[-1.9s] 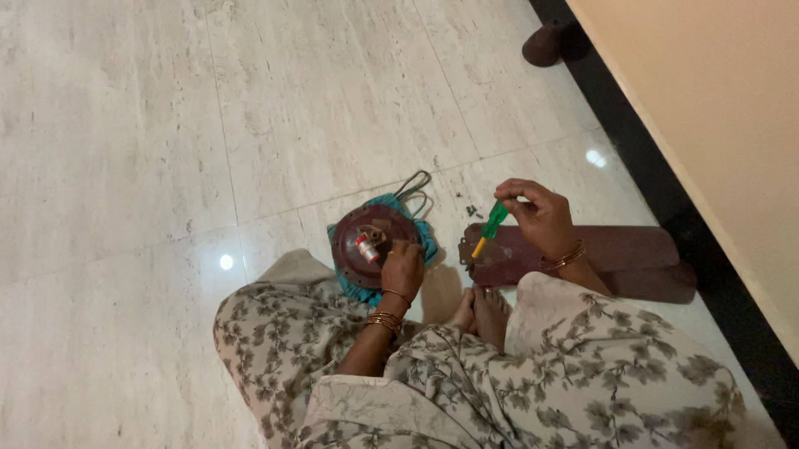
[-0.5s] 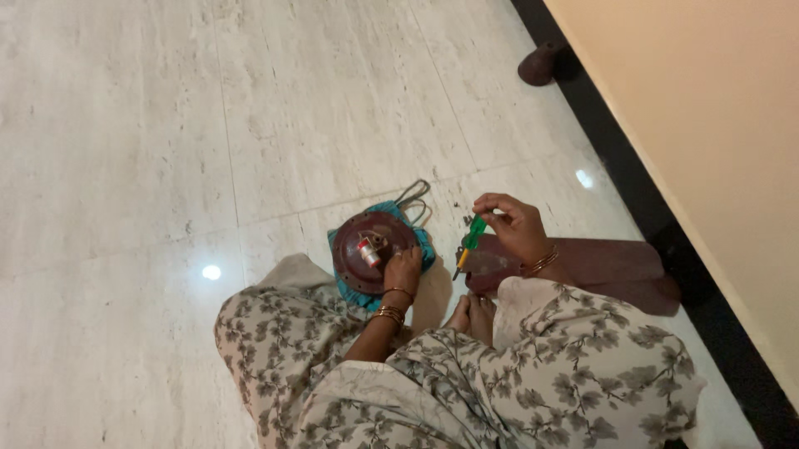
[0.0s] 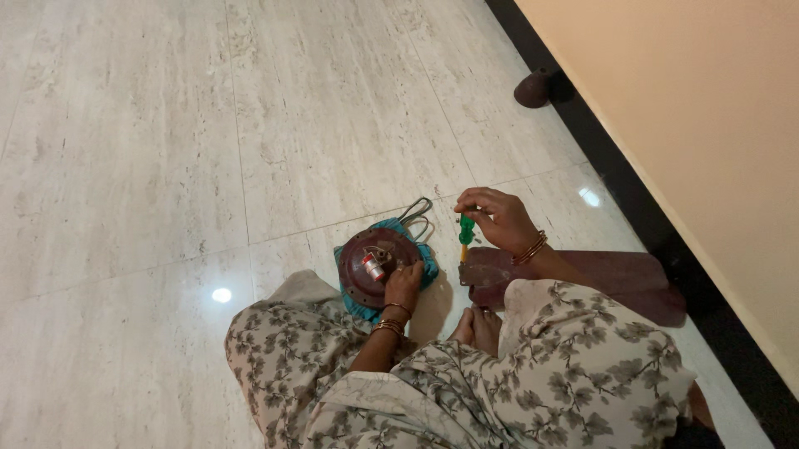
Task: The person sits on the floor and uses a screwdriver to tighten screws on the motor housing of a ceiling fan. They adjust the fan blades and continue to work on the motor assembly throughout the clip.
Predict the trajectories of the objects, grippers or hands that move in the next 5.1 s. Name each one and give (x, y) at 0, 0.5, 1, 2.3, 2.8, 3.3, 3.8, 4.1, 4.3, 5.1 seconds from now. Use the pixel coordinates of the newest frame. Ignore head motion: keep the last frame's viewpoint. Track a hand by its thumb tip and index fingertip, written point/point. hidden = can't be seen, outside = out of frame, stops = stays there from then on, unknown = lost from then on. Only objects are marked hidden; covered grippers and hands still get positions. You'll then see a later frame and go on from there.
green and yellow screwdriver: (466, 236) (459, 246) (458, 245) (423, 249) (418, 250) (416, 249) (418, 250) (418, 250) (417, 249) (433, 246)
left hand: (414, 275)/(419, 268) (417, 271)/(418, 269) (412, 269)/(418, 262) (409, 273)/(403, 273) stops
right hand: (468, 214)/(460, 207) (464, 226)/(456, 219) (465, 221)/(456, 215) (436, 239)/(432, 232) (431, 245)/(427, 241) (431, 248)/(427, 244) (433, 248)/(429, 244) (431, 249)/(428, 245) (431, 250)/(428, 247) (455, 241)/(447, 237)

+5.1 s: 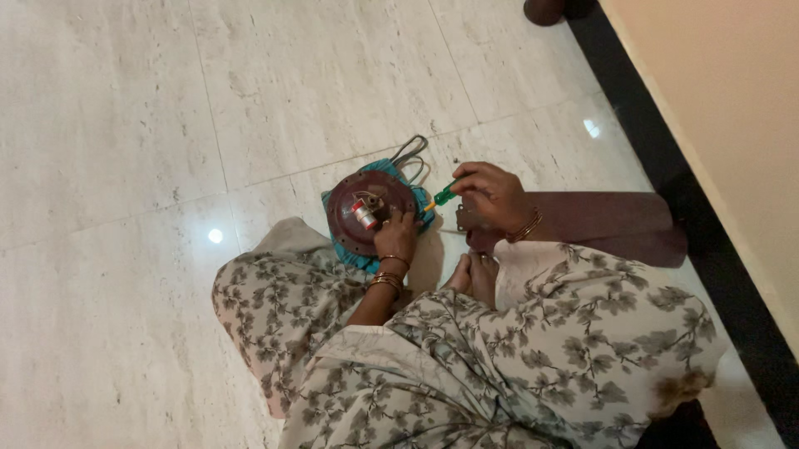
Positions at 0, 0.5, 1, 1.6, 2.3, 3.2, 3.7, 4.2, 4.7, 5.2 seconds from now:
green and yellow screwdriver: (442, 197) (462, 227) (446, 257) (433, 267) (434, 265) (433, 268) (437, 272) (440, 276) stops
left hand: (416, 223)/(408, 221) (418, 220)/(413, 210) (416, 215)/(416, 206) (417, 216)/(414, 209) (417, 215)/(412, 209) (410, 218)/(409, 213) (415, 217)/(416, 212) (418, 219)/(418, 219) stops
right hand: (466, 191)/(457, 186) (466, 223)/(465, 220) (456, 245)/(455, 242) (454, 256)/(450, 251) (454, 254)/(450, 251) (452, 257)/(450, 253) (456, 259)/(452, 255) stops

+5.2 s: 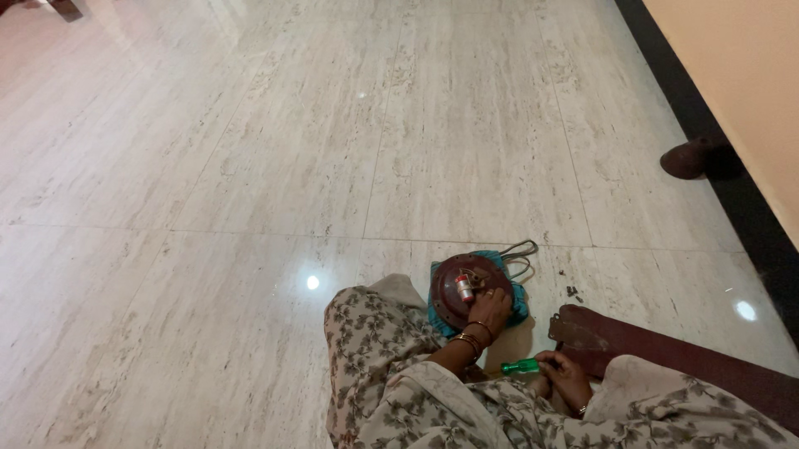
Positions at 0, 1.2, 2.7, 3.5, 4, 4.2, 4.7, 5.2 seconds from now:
green and yellow screwdriver: (514, 368) (513, 367) (619, 271) (515, 284) (506, 287) stops
left hand: (507, 312)/(506, 306) (500, 309)/(504, 305) (496, 322)/(506, 303) (503, 346)/(495, 339) stops
right hand: (535, 355)/(528, 350) (534, 354)/(529, 349) (631, 277)/(626, 263) (524, 291)/(522, 283) (533, 298)/(516, 291) (537, 300)/(519, 291) (540, 308)/(518, 298) (540, 309)/(523, 299)

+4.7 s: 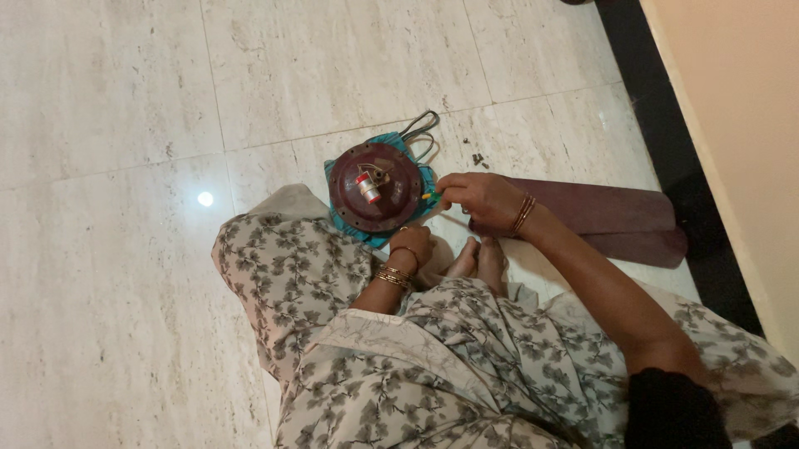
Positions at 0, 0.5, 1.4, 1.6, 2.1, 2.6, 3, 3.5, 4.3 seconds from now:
green and yellow screwdriver: (434, 195) (434, 195) (434, 195) (440, 192) (430, 195) (418, 193) (418, 201) (420, 198) (425, 194)
left hand: (435, 244)/(425, 238) (435, 245)/(424, 239) (388, 209)/(386, 204) (389, 209)/(387, 204) (391, 209)/(388, 203) (389, 204)/(388, 197) (399, 201)/(397, 191) (417, 200)/(418, 178) (425, 197)/(418, 187)
right hand: (469, 210)/(446, 205) (470, 211)/(451, 205) (469, 206)/(457, 205) (466, 200)/(460, 199) (456, 198)/(441, 200) (420, 192)/(409, 178) (426, 205)/(414, 197) (424, 202)/(415, 190) (430, 198)/(423, 175)

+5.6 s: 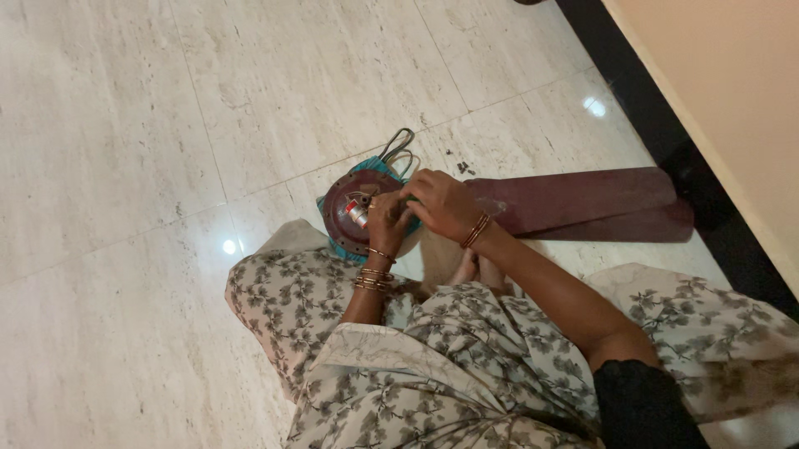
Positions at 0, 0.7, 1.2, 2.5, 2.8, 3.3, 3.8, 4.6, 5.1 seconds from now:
right hand: (409, 206)/(406, 192) (413, 208)/(412, 187) (412, 211)/(407, 191) (416, 205)/(413, 190) (418, 204)/(412, 189) (428, 201)/(419, 195) (430, 196)/(420, 195) (423, 193)/(422, 194) (424, 194)/(422, 194)

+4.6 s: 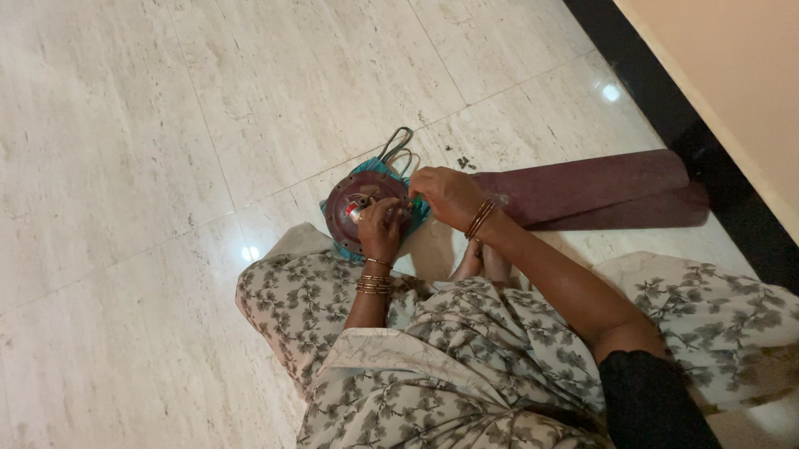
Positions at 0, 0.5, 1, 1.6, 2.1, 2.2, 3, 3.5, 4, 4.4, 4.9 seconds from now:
green and yellow screwdriver: (413, 202) (413, 202) (429, 195) (439, 190) (448, 178) (449, 177) (471, 161) (498, 148) (517, 147) (527, 141) (537, 139)
left hand: (399, 211)/(396, 203) (399, 210)/(396, 203) (408, 218)/(409, 214) (414, 219)/(412, 213) (409, 216)/(406, 224) (409, 216)/(407, 224) (409, 219)/(406, 225) (411, 226)/(409, 225) (427, 204)/(416, 211) (457, 193)/(450, 190) (449, 227)/(442, 222)
right hand: (420, 193)/(419, 194) (421, 194)/(418, 194) (434, 188)/(434, 185) (444, 183)/(442, 179) (458, 172)/(454, 166) (460, 171)/(457, 165) (485, 153)/(482, 147) (510, 139)/(509, 134) (524, 139)/(526, 133) (538, 134)/(538, 130) (538, 131)/(542, 123)

